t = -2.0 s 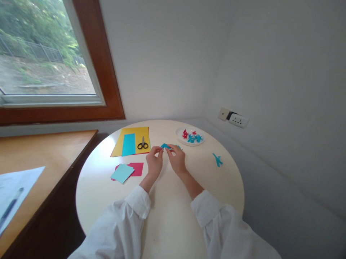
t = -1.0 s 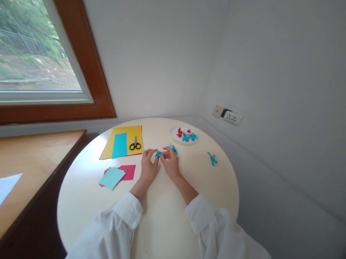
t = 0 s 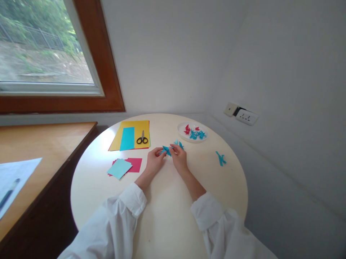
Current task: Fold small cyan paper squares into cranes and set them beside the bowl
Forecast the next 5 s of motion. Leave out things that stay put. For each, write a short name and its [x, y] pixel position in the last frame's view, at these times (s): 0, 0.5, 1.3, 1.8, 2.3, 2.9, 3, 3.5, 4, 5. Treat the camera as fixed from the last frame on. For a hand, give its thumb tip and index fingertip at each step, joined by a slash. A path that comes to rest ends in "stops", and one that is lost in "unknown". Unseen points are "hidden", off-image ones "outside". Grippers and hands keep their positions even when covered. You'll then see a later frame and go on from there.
partly folded cyan origami paper: [167, 150] [167, 151] [168, 151] [166, 149] [167, 155] [166, 159] [166, 159] [166, 160] [163, 159] [162, 157]
left hand: [167, 152]/[166, 150] [166, 152]/[168, 153] [166, 152]/[166, 153] [161, 147]/[161, 151] [164, 155]/[163, 154] [165, 156]/[163, 155] [166, 157]/[164, 156] [167, 157]/[167, 157] [164, 155]/[162, 153] [162, 153]/[158, 152]
right hand: [170, 148]/[170, 146] [171, 147]/[170, 152] [171, 146]/[170, 151] [171, 146]/[171, 150] [171, 153]/[169, 153] [168, 157]/[168, 150] [167, 157]/[168, 150] [166, 158]/[171, 146] [167, 157]/[171, 148] [163, 160]/[164, 157]

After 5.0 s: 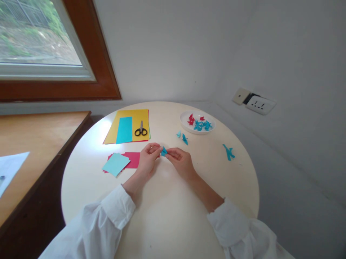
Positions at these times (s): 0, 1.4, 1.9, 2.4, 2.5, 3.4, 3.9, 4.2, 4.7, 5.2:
left hand: [163, 148]/[159, 146] [166, 151]/[166, 150] [168, 152]/[166, 149] [168, 152]/[164, 148] [167, 152]/[164, 148] [167, 152]/[166, 149] [171, 155]/[169, 154] [171, 155]/[171, 156] [169, 152]/[168, 158] [163, 149]/[163, 154]
right hand: [164, 156]/[166, 152] [168, 153]/[171, 153] [168, 152]/[171, 152] [169, 151]/[169, 148] [169, 151]/[168, 150] [168, 152]/[169, 154] [170, 150]/[171, 152] [171, 150]/[171, 153] [170, 150]/[171, 153] [165, 154]/[167, 159]

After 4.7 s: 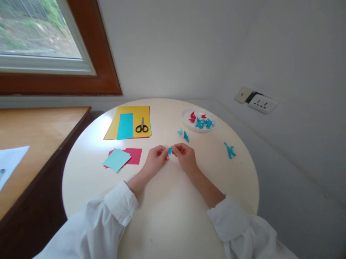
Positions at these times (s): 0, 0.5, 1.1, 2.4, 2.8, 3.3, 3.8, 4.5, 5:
left hand: [170, 149]/[169, 155] [164, 145]/[164, 151] [167, 145]/[167, 150] [165, 144]/[165, 146] [166, 145]/[164, 146] [169, 148]/[166, 145] [167, 146]/[166, 149] [165, 149]/[167, 147] [169, 149]/[170, 145]
right hand: [172, 147]/[173, 150] [166, 151]/[168, 155] [166, 151]/[168, 156] [167, 149]/[167, 153] [169, 148]/[171, 148] [169, 149]/[172, 146] [171, 146]/[170, 146] [168, 151]/[167, 151] [171, 149]/[171, 148]

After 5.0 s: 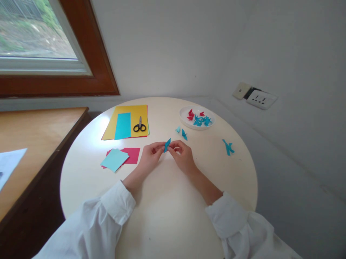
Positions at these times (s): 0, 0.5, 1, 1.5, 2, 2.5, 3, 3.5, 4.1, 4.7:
left hand: [166, 148]/[168, 143] [164, 145]/[165, 142] [165, 146]/[165, 142] [166, 147]/[166, 143] [167, 147]/[167, 145] [165, 145]/[164, 146] [167, 147]/[165, 147] [166, 147]/[162, 145] [166, 146]/[165, 148] [162, 144]/[160, 145]

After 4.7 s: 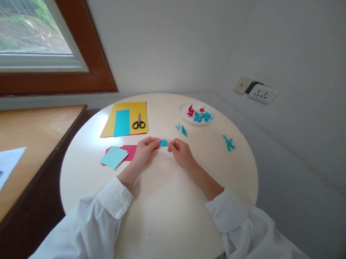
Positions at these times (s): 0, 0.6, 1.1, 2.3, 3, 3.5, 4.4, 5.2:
right hand: [167, 143]/[170, 150] [165, 145]/[165, 143] [166, 145]/[167, 143] [164, 146]/[166, 147] [165, 145]/[167, 146] stops

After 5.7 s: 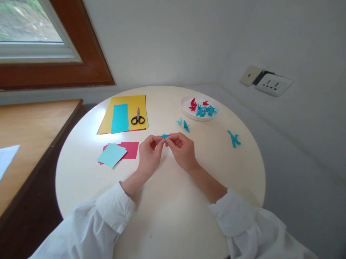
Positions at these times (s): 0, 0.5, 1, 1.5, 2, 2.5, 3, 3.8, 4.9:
partly folded cyan origami paper: [165, 137] [164, 138] [165, 136] [163, 137] [163, 138] [161, 138] [163, 144] [164, 140] [164, 139]
left hand: [165, 139]/[164, 141] [164, 140]/[155, 140] [166, 139]/[159, 135] [165, 139]/[165, 139] [167, 141]/[167, 144] [164, 138]/[163, 136] [165, 143]/[161, 139] [168, 141]/[165, 142] [164, 142]/[164, 142]
right hand: [166, 139]/[167, 140] [166, 139]/[170, 138] [169, 136]/[173, 134] [165, 139]/[172, 136] [167, 138]/[169, 141] [170, 137]/[170, 135] [164, 143]/[165, 143] stops

